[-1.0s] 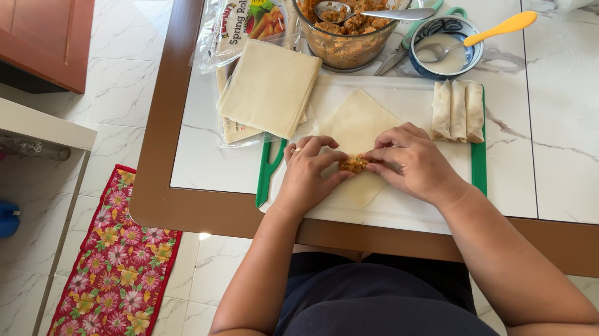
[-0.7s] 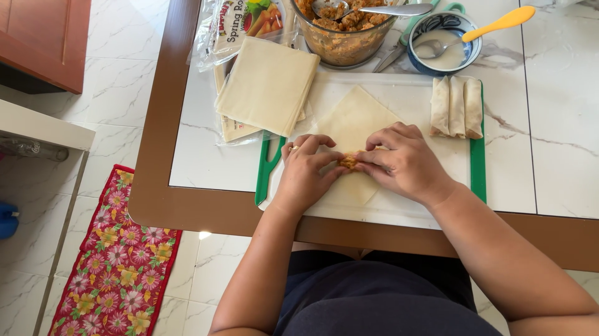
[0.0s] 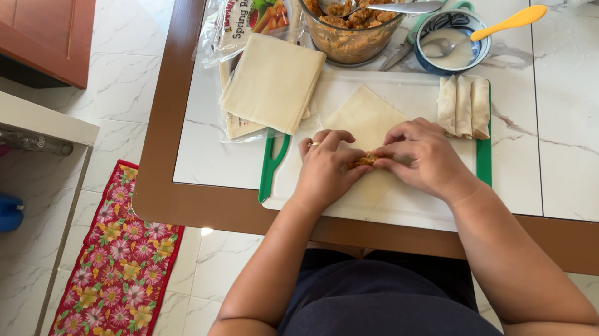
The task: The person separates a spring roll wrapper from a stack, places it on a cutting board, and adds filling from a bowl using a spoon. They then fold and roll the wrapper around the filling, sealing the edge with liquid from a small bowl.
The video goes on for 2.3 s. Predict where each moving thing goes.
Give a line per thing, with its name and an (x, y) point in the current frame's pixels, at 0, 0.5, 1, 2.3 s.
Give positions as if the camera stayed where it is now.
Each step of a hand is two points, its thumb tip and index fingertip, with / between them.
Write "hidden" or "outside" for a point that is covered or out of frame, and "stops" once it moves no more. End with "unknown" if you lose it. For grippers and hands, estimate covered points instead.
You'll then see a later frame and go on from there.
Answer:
left hand: (368, 171)/(363, 157) (368, 172)/(359, 154) (358, 175)/(354, 157) (348, 153)/(327, 103)
right hand: (380, 167)/(378, 154) (382, 167)/(379, 157) (371, 173)/(366, 165) (374, 134)/(388, 115)

